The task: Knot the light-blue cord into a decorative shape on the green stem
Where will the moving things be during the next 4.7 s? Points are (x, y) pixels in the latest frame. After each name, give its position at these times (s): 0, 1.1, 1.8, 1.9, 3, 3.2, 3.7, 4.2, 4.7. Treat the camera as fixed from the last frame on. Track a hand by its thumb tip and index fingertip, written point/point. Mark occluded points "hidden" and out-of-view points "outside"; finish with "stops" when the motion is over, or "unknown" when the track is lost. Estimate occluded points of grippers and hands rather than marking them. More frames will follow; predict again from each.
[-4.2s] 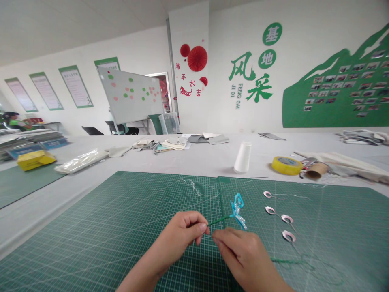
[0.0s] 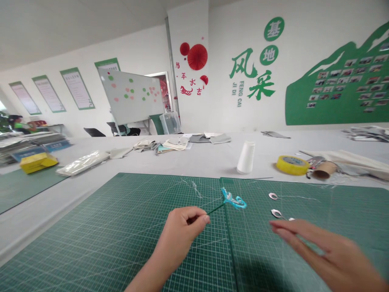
green stem with light-blue cord decoration: (226, 202) (235, 200) (245, 291) outside (247, 209) (260, 228) outside (238, 214) (264, 238)
thin green thread: hidden (314, 245) (319, 247) (319, 246) (325, 248) (322, 248) stops
left hand: (207, 216)/(206, 230) (222, 220)/(220, 221) (229, 282)/(234, 289) (229, 290)/outside (223, 224)/(222, 231) (228, 239)/(229, 248) (229, 284)/outside (211, 223)/(213, 235) (229, 246)/(231, 253)

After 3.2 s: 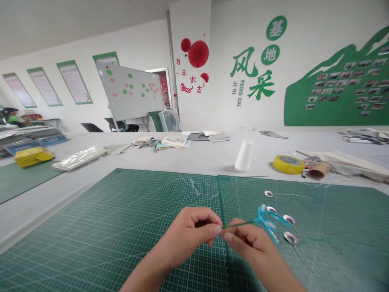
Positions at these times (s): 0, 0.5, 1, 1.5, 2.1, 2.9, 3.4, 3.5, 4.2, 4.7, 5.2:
green stem with light-blue cord decoration: (254, 221) (239, 285) (233, 208) (258, 231) (262, 287) (242, 207) (251, 217) (261, 238) (268, 288) (237, 208) (237, 204)
thin green thread: (313, 240) (310, 239) (310, 239) (312, 240) (316, 240) (319, 243) (320, 242) (319, 242) (321, 245) stops
left hand: (222, 231)/(223, 240) (222, 274)/(232, 286) (206, 217)/(208, 228) (223, 238)/(225, 245) (220, 269)/(226, 283) (218, 219)/(217, 229) (224, 229)/(222, 239) (228, 244)/(225, 251) (220, 267)/(220, 280) (212, 219)/(211, 230) (220, 221)/(215, 226)
right hand: (223, 232)/(228, 247) (226, 239)/(231, 254) (229, 237)/(223, 249) (222, 234)/(222, 248) (227, 243)/(231, 255) (227, 236)/(223, 248) (224, 236)/(223, 248) (222, 237)/(223, 249) (227, 243)/(230, 256) (230, 236)/(224, 247) (227, 239)/(222, 249)

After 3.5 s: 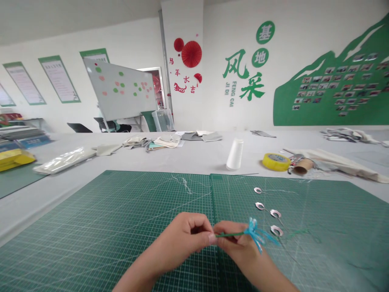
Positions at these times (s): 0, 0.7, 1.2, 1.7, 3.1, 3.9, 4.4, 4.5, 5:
green stem with light-blue cord decoration: (246, 233) (251, 280) (225, 205) (225, 202) (237, 212) (238, 213) (231, 203) (231, 203) (230, 199)
left hand: (215, 240)/(212, 248) (207, 264)/(207, 277) (201, 217)/(200, 228) (208, 219)/(203, 224) (216, 226)/(213, 234) (218, 227)/(215, 238) (214, 220)/(212, 231) (213, 220)/(212, 230) (214, 222)/(209, 223)
right hand: (211, 234)/(211, 246) (214, 240)/(217, 252) (218, 233)/(213, 244) (215, 236)/(211, 246) (210, 229)/(208, 220) (223, 217)/(218, 224) (216, 222)/(216, 229) (216, 223)/(217, 232) (218, 220)/(218, 228)

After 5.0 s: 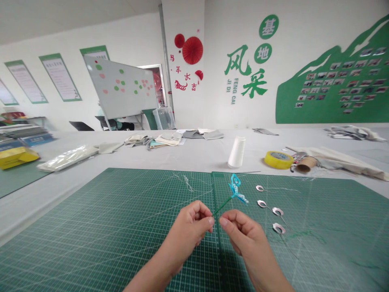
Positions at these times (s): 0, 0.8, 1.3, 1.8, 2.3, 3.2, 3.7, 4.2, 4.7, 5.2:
green stem with light-blue cord decoration: (232, 196) (235, 202) (237, 202) (238, 205) stops
left hand: (215, 219)/(211, 220) (217, 220)/(213, 224) (217, 221)/(215, 225) (218, 221)/(214, 229) (218, 221)/(215, 230) (218, 222)/(214, 231) (221, 225)/(218, 233) stops
right hand: (220, 217)/(220, 225) (219, 216)/(218, 225) (219, 218)/(220, 230) (219, 219)/(220, 231) (218, 220)/(219, 232) (235, 208)/(229, 202) (236, 210)/(234, 207) (237, 207)/(232, 204) (238, 207)/(236, 205) (240, 207)/(236, 206)

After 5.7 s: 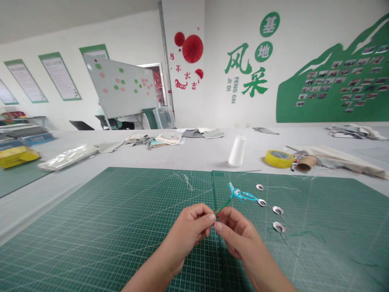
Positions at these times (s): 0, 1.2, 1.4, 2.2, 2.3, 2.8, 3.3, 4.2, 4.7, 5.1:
green stem with light-blue cord decoration: (232, 197) (240, 211) (248, 229) (230, 213) (229, 211) (227, 199) (252, 267) (228, 206) (231, 202) (252, 245)
thin green thread: (303, 233) (303, 235) (304, 236) (297, 236) (296, 236) (293, 237) (291, 238) (286, 236) (286, 237) (289, 239)
left hand: (217, 215)/(213, 224) (217, 224)/(216, 228) (215, 234)/(216, 240) (202, 223)/(205, 236) (202, 217)/(205, 228) (204, 211)/(205, 221) (211, 253)/(213, 261) (201, 212)/(203, 224) (204, 212)/(205, 223) (213, 241)/(216, 251)
right hand: (215, 221)/(215, 220) (218, 220)/(218, 226) (217, 229)/(218, 235) (218, 229)/(218, 236) (217, 230)/(216, 237) (217, 227)/(215, 236) (214, 233)/(216, 242) (218, 227)/(215, 235) (217, 224)/(215, 234) (214, 232)/(217, 240)

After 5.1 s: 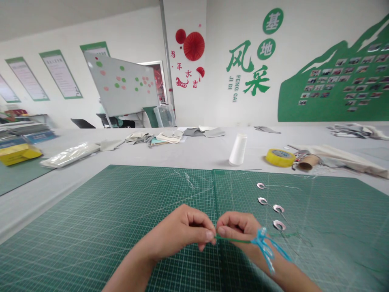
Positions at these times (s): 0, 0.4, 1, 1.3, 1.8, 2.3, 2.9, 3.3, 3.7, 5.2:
green stem with light-blue cord decoration: (253, 242) (245, 265) (226, 206) (228, 207) (243, 218) (245, 273) (224, 195) (225, 195) (247, 235) (238, 206)
thin green thread: (291, 236) (288, 237) (288, 235) (289, 235) (289, 237) (283, 235) (277, 234) (278, 235) (283, 238) (276, 237)
left hand: (214, 237)/(217, 247) (203, 247)/(207, 260) (202, 214)/(202, 225) (204, 214)/(203, 226) (211, 226)/(213, 235) (205, 256)/(209, 268) (201, 208)/(203, 217) (203, 212)/(202, 214) (209, 233)/(209, 237) (206, 215)/(206, 222)
right hand: (215, 228)/(218, 237) (219, 236)/(222, 248) (218, 229)/(216, 237) (219, 228)/(215, 237) (215, 228)/(215, 239) (213, 233)/(214, 240) (211, 218)/(205, 227) (211, 218)/(208, 225) (210, 221)/(213, 230) (211, 213)/(208, 224)

